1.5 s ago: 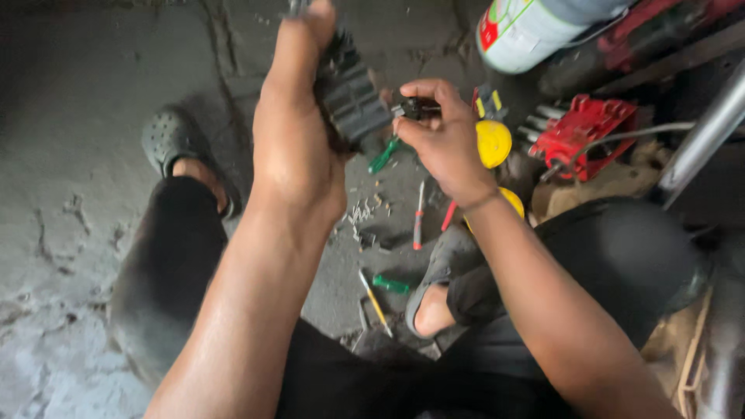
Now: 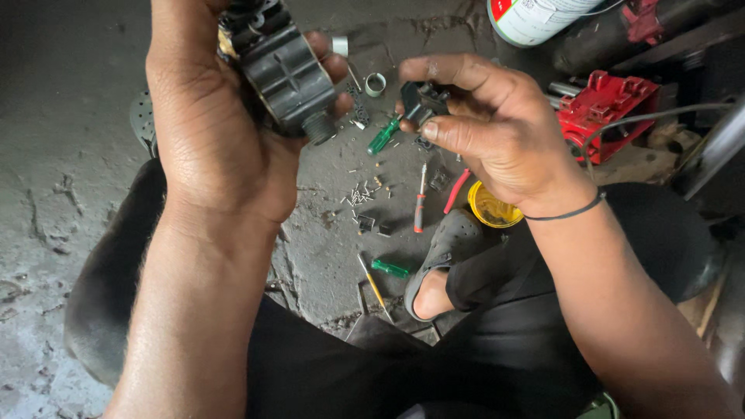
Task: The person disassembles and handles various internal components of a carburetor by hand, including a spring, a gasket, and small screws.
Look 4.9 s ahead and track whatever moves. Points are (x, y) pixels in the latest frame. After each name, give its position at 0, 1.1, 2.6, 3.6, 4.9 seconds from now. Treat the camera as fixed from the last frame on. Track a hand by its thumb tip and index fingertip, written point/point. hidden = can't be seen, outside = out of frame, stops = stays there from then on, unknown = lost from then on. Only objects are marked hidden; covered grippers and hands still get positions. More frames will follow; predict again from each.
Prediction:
black carburetor body: (279, 68) (283, 75) (355, 125) (360, 130) (382, 126)
small black plastic cover: (424, 102) (434, 95) (472, 36) (440, 57) (478, 16)
left hand: outside/(273, 2) outside/(277, 11) (341, 64)/(367, 91) (313, 47)/(378, 98) (354, 102)/(386, 104)
right hand: (430, 129)/(414, 73) (436, 127)/(429, 64) (469, 88)/outside (422, 109)/outside (485, 68)/outside

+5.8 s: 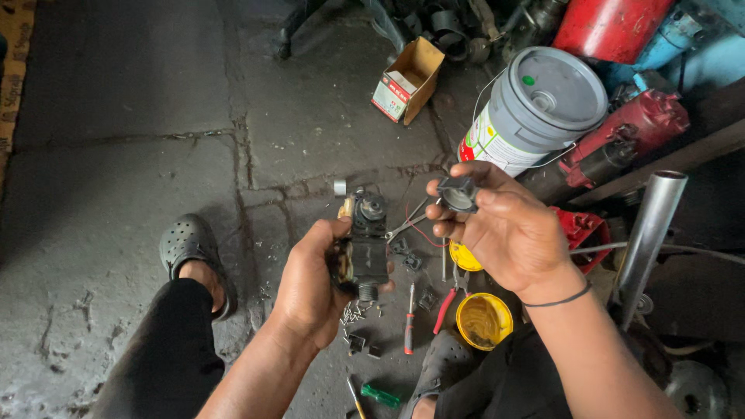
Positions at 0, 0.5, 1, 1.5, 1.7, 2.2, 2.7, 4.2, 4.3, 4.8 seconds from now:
black carburetor body: (365, 243) (346, 232) (343, 246) (348, 228) (338, 226) (336, 223) (335, 224) (359, 231) (366, 234) (368, 232)
small black plastic cover: (458, 194) (448, 193) (449, 202) (400, 242) (380, 250) (383, 257) hidden (381, 340) stops
left hand: (341, 223)/(374, 230) (316, 210)/(356, 214) (314, 218)/(351, 216) (312, 197)/(347, 204) (309, 193)/(351, 203) (306, 190)/(343, 200) (297, 188)/(340, 200) (324, 194)/(368, 204) (332, 196)/(374, 205) (335, 195)/(377, 209)
right hand: (486, 197)/(458, 172) (464, 203)/(450, 179) (458, 216)/(439, 187) (406, 239)/(390, 222) (391, 252)/(378, 221) (391, 249)/(378, 224) (385, 279)/(384, 272) (483, 300)/(489, 308) (482, 300)/(486, 308) (478, 304)/(479, 307)

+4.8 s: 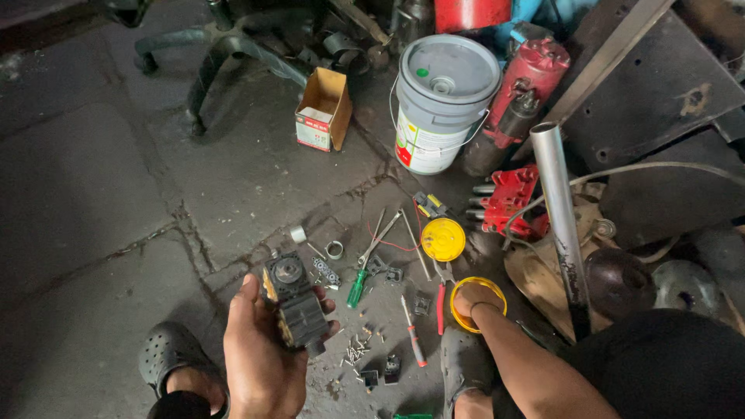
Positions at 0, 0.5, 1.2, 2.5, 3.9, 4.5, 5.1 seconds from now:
black carburetor body: (296, 303) (290, 299) (286, 303) (274, 314) (273, 322) (270, 324) (283, 324)
left hand: (249, 284)/(298, 276) (239, 280)/(293, 274) (235, 283)/(290, 276) (230, 288)/(273, 287) (245, 300)/(277, 296) (240, 302)/(273, 296) (263, 303)/(287, 298)
right hand: (461, 295)/(465, 297) (460, 296)/(462, 292) (459, 294)/(465, 292) (318, 294)/(283, 288) (308, 328)/(250, 287) (311, 305)/(257, 291) (297, 301)/(275, 287)

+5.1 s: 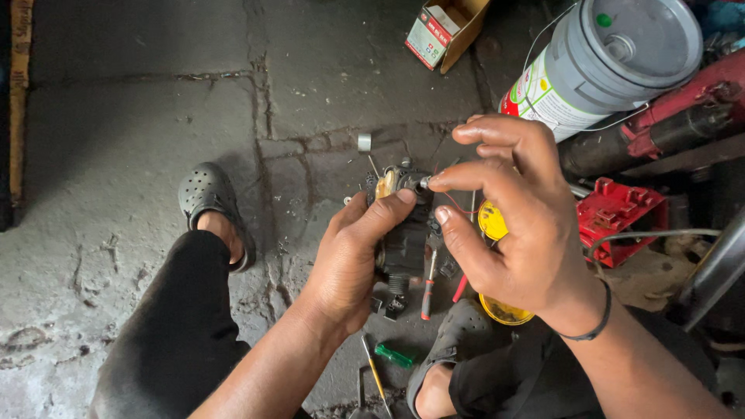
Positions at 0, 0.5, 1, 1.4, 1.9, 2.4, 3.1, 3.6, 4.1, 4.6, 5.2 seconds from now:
black carburetor body: (403, 226) (407, 227) (407, 225) (404, 221) (403, 217) (399, 213) (360, 190) (371, 193) (369, 193) (379, 188) (409, 207)
left hand: (401, 193)/(411, 201) (413, 195)/(418, 202) (409, 191)/(414, 204) (406, 187)/(412, 198) (398, 181)/(406, 200) (392, 178)/(401, 197) (349, 154)/(376, 159) (357, 160)/(381, 173) (356, 155)/(388, 158) (368, 152)/(395, 163) (414, 181)/(418, 183)
right hand: (447, 209)/(440, 181) (438, 207)/(454, 185) (477, 196)/(503, 191) (456, 212)/(462, 171) (452, 227)/(428, 173) (448, 215)/(448, 173) (536, 277)/(535, 265) (512, 280)/(516, 274) (518, 273)/(517, 269) (628, 191)/(609, 165) (494, 241)/(475, 167)

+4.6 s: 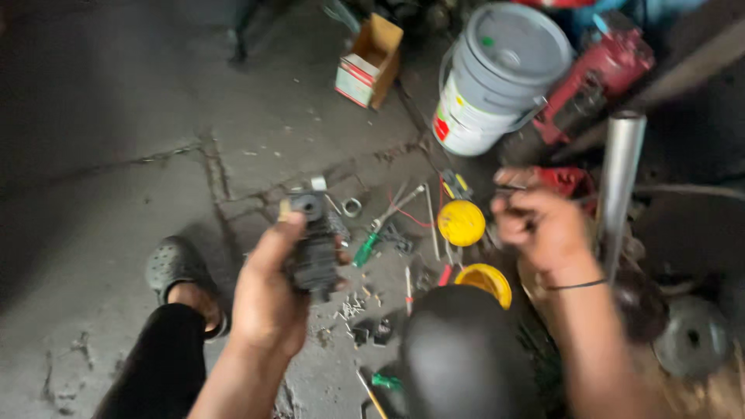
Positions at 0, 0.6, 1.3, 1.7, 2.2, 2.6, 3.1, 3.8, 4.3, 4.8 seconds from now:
black carburetor body: (311, 244) (336, 256) (336, 256) (333, 255) (335, 257) (346, 260) (338, 258) (345, 258) (339, 258) (338, 257)
left hand: (292, 218)/(322, 220) (331, 234)/(342, 233) (346, 239)/(340, 243) (345, 237)/(340, 240) (345, 239)/(341, 245) (362, 246)/(344, 258) (337, 235)/(346, 241) (359, 245)/(347, 250) (368, 255)/(336, 254) (370, 256)/(332, 254)
right hand: (521, 196)/(502, 178) (403, 267)/(371, 214) (407, 264)/(374, 214) (395, 266)/(360, 219) (389, 260)/(360, 226) (399, 266)/(391, 248) (417, 215)/(402, 202) (392, 244)/(392, 234) (395, 242)/(391, 231) (396, 238)/(403, 229)

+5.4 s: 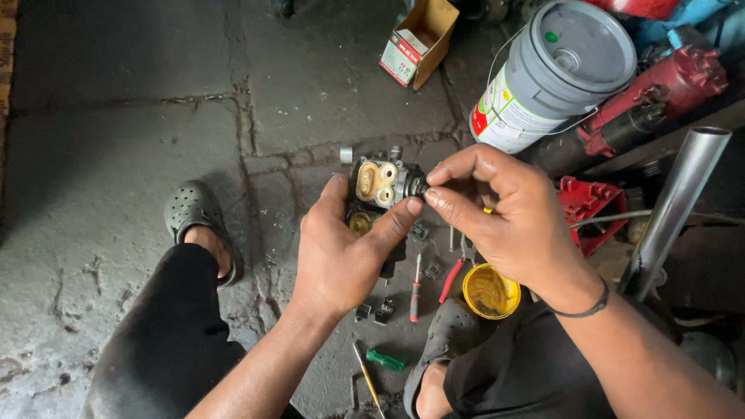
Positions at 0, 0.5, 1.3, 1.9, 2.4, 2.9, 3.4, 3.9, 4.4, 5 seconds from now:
black carburetor body: (381, 209) (376, 208) (378, 210) (379, 214) (384, 217) (357, 194) (362, 186) (371, 188) (382, 197) (383, 204)
small coil spring with plunger: (424, 187) (427, 184) (426, 191) (440, 188) (591, 134) (516, 293) (532, 282) (557, 264) (604, 232) (458, 245)
left hand: (415, 205)/(376, 203) (406, 200)/(378, 201) (411, 204)/(377, 199) (406, 201)/(382, 205) (377, 191)/(394, 196) (350, 169)/(367, 171) (356, 164)/(370, 171) (366, 161)/(382, 168) (380, 185)/(382, 189) (396, 189)/(390, 187)
right hand: (432, 198)/(435, 183) (437, 193)/(438, 174) (430, 202)/(432, 181) (448, 197)/(455, 179) (599, 142)/(607, 132) (531, 293)/(531, 279) (495, 325)/(497, 301) (517, 288)/(507, 262) (619, 243)/(585, 158) (468, 254)/(429, 171)

